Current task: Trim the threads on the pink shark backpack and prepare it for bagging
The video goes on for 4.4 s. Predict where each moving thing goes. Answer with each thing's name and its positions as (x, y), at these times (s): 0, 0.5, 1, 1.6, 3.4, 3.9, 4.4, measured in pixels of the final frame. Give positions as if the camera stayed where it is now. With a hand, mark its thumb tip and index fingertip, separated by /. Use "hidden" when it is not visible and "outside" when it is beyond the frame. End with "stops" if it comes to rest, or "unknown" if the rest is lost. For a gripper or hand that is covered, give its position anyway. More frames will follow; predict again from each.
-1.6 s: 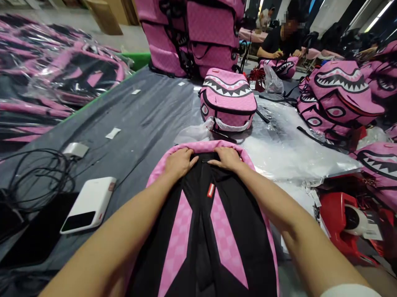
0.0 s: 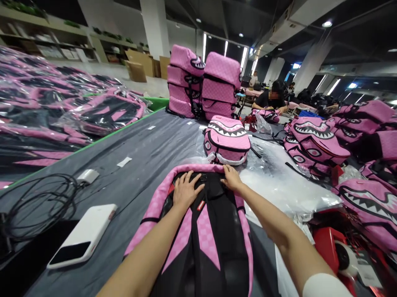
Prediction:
pink backpack with black back panel: (198, 229) (194, 230) (196, 234) (193, 243) hidden hidden (201, 207)
clear plastic bag: (202, 160) (202, 160) (202, 160) (202, 160) (206, 160) (215, 155) hidden
left hand: (203, 183)/(200, 174) (208, 237)/(207, 236) (204, 240)/(208, 237) (193, 249)/(202, 227) unknown
right hand: (221, 182)/(220, 172) (190, 235)/(187, 216) outside outside/(184, 291) (231, 163)/(232, 161) (244, 147)/(243, 147) unknown

